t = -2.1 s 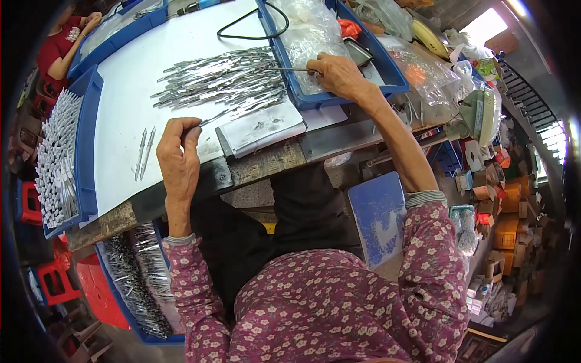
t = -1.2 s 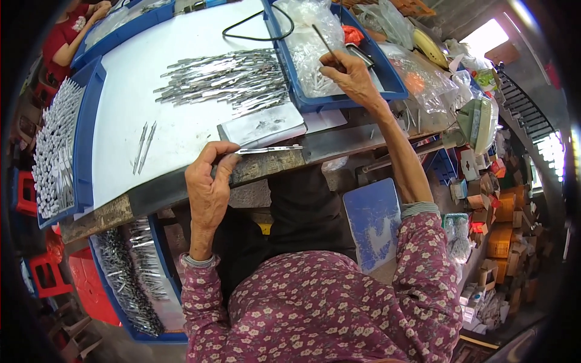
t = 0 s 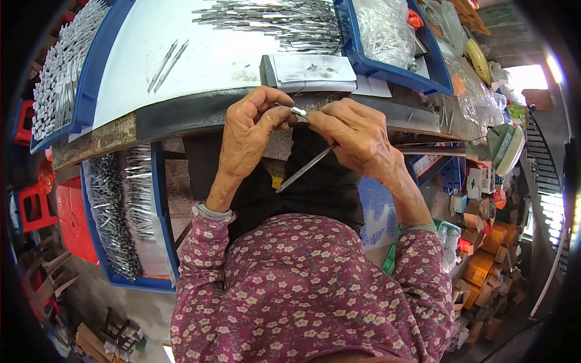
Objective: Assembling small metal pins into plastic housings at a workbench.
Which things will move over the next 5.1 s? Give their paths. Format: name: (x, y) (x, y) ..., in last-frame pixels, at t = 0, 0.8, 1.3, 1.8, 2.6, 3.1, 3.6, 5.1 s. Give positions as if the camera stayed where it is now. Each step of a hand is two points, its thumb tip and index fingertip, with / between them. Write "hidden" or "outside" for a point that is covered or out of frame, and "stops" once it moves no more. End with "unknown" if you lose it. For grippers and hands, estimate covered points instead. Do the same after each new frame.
metal file with dark handle: (332, 147) (343, 104) (358, 47) (349, 42) (364, 52) (355, 62) (405, 86) (412, 49)
slim metal pin: (301, 113) (304, 86) (304, 75) (300, 77) (304, 77) (301, 78) (320, 73) (182, 70)
small white plastic sleeve: (299, 112) (302, 85) hidden hidden hidden hidden hidden hidden
left hand: (285, 107)/(290, 103) (290, 87)/(292, 86) (283, 80)/(283, 76) (282, 82)/(281, 78) (285, 81)/(284, 79) (285, 81)/(284, 78) (301, 75)/(301, 72) (297, 44)/(297, 39)
right hand: (333, 132)/(313, 116) (338, 100)/(317, 86) (323, 47)/(316, 36) (321, 47)/(323, 37) (333, 53)/(344, 52) (327, 64)/(330, 61) (390, 81)/(387, 81) (390, 40)/(395, 37)

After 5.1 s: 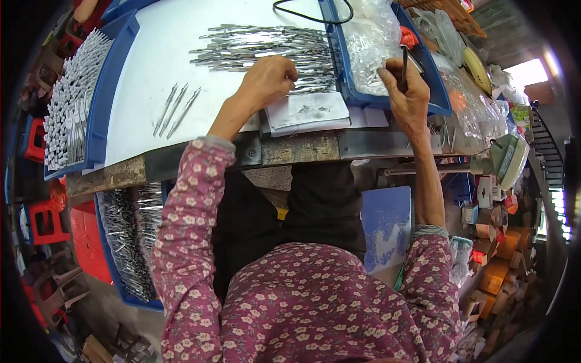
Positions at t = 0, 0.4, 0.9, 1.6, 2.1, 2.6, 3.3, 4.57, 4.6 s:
metal file with dark handle: (404, 77) (401, 113) (379, 123) (360, 131) (352, 126) (354, 123) (342, 95) (327, 164) (326, 164)
slim metal pin: hidden hidden hidden hidden (284, 89) (286, 79) (262, 88) (296, 140) (296, 140)
small white plastic sleeve: hidden (377, 101) (351, 113) (330, 123) (321, 120) (325, 115) (326, 104) (295, 136) (294, 137)
left hand: (291, 82)/(291, 76) (291, 87)/(298, 78) (283, 85)/(292, 78) (265, 83)/(271, 75) (254, 88)/(255, 80) (264, 80)/(263, 77) (228, 72)/(238, 69) (279, 127)/(286, 128) (279, 127)/(286, 128)
right hand: (381, 70)/(386, 66) (373, 107)/(377, 102) (351, 123)/(350, 117) (330, 135)/(330, 126) (321, 131)/(319, 119) (324, 125)/(325, 115) (330, 107)/(333, 101) (319, 155)/(306, 142) (319, 155)/(305, 142)

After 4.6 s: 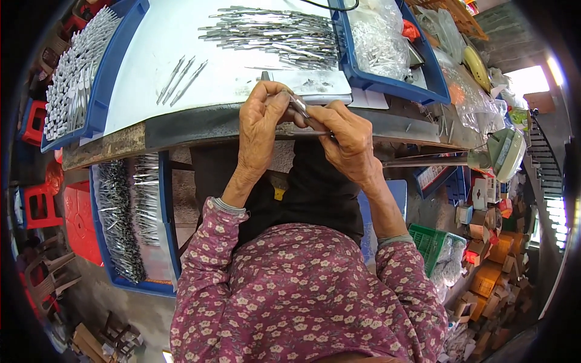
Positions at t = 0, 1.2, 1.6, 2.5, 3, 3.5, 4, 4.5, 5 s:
metal file with dark handle: (329, 133) (320, 58) (306, 66) (400, 78) (383, 50) (373, 47) (376, 48) (395, 51) (415, 65)
slim metal pin: (300, 108) (292, 90) (289, 91) (314, 87) (313, 83) (193, 76) (190, 80) stops
left hand: (284, 93)/(291, 96) (283, 91)/(280, 91) (283, 91)/(280, 91) (290, 90)/(290, 84) (288, 89)/(288, 86) (187, 85)/(186, 86) (174, 86)/(174, 85) (246, 69)/(249, 62) (241, 74)/(247, 69)
right hand: (322, 126)/(309, 109) (301, 68)/(297, 56) (306, 66)/(310, 62) (378, 71)/(378, 75) (384, 54)/(382, 48) (371, 50)/(376, 42) (377, 53)/(381, 53) (392, 57)/(391, 53) (395, 68)/(391, 63)

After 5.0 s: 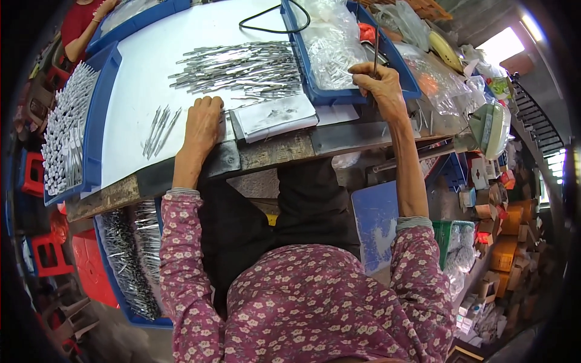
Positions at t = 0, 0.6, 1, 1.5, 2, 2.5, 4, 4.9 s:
metal file with dark handle: (375, 69) (377, 76) (337, 99) (312, 108) (312, 124) (303, 164) (292, 79) (308, 78)
slim metal pin: (243, 106) (222, 98) (284, 158) (303, 158) (289, 148) (278, 146) (265, 121) (267, 122)
small white plastic sleeve: hidden hidden (314, 117) (287, 120) (285, 130) (271, 144) hidden hidden
left hand: (214, 114)/(218, 109) (197, 107)/(195, 103) (253, 144)/(258, 137) (278, 148)/(282, 143) (261, 145)/(266, 140) (257, 143)/(261, 139) (250, 128)/(248, 125) (249, 128)/(249, 126)
right hand: (355, 77)/(351, 73) (365, 84)/(360, 81) (320, 115)/(316, 114) (288, 130)/(283, 125) (288, 141)/(287, 128) (292, 154)/(284, 143) (266, 93)/(260, 84) (277, 89)/(285, 85)

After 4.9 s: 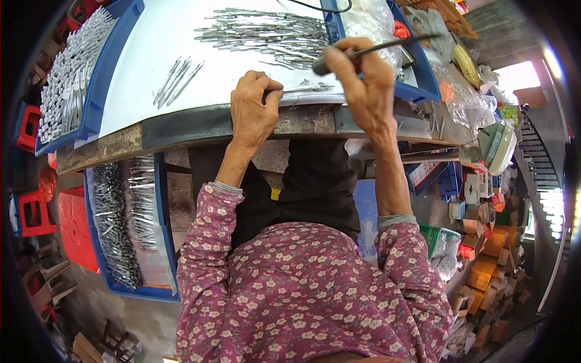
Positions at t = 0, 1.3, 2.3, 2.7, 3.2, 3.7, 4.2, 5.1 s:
metal file with dark handle: (358, 54) (372, 47) (369, 47) (381, 48) (385, 52) (377, 43) (384, 45) (339, 134)
slim metal pin: (297, 90) (246, 63) (195, 72) (197, 81) stops
slim metal pin: hidden hidden hidden hidden (279, 68) (278, 69) (255, 53) (296, 115)
left hand: (279, 92)/(279, 90) (222, 78)/(221, 77) (187, 80)/(187, 76) (257, 62)/(261, 55) (258, 67)/(258, 61) (255, 68)/(258, 64) (234, 56)/(235, 55) (271, 97)/(275, 104)
right hand: (327, 57)/(332, 55) (372, 54)/(373, 51) (367, 50)/(374, 49) (379, 54)/(384, 54) (385, 57)/(390, 56) (375, 48)/(380, 45) (373, 51)/(375, 49) (319, 115)/(316, 103)

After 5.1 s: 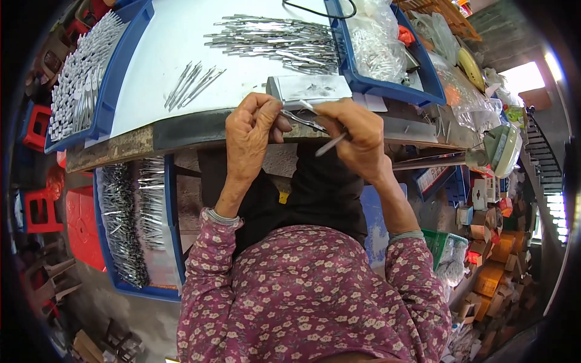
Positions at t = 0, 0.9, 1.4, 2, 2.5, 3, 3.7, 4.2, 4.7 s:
metal file with dark handle: (343, 137) (323, 131) (349, 67) (361, 60) (373, 65) (406, 72) (370, 60) (374, 55) (394, 49)
slim metal pin: (301, 120) (300, 107) (300, 93) (305, 93) (308, 94) (311, 92) (258, 79) (206, 87) hidden
small white plastic sleeve: (308, 106) (295, 105) hidden hidden hidden hidden hidden hidden hidden
left hand: (277, 102)/(280, 108) (282, 97)/(287, 100) (284, 97)/(283, 92) (285, 98)/(285, 95) (285, 97)/(285, 95) (292, 93)/(294, 85) (246, 86)/(245, 87) (184, 93)/(185, 93) (223, 86)/(224, 80)
right hand: (323, 119)/(320, 107) (324, 117)/(311, 107) (318, 65)/(312, 59) (321, 59)/(324, 54) (339, 60)/(343, 55) (386, 64)/(387, 67) (377, 66)/(372, 58) (375, 60)/(377, 57) (386, 48)/(389, 48)

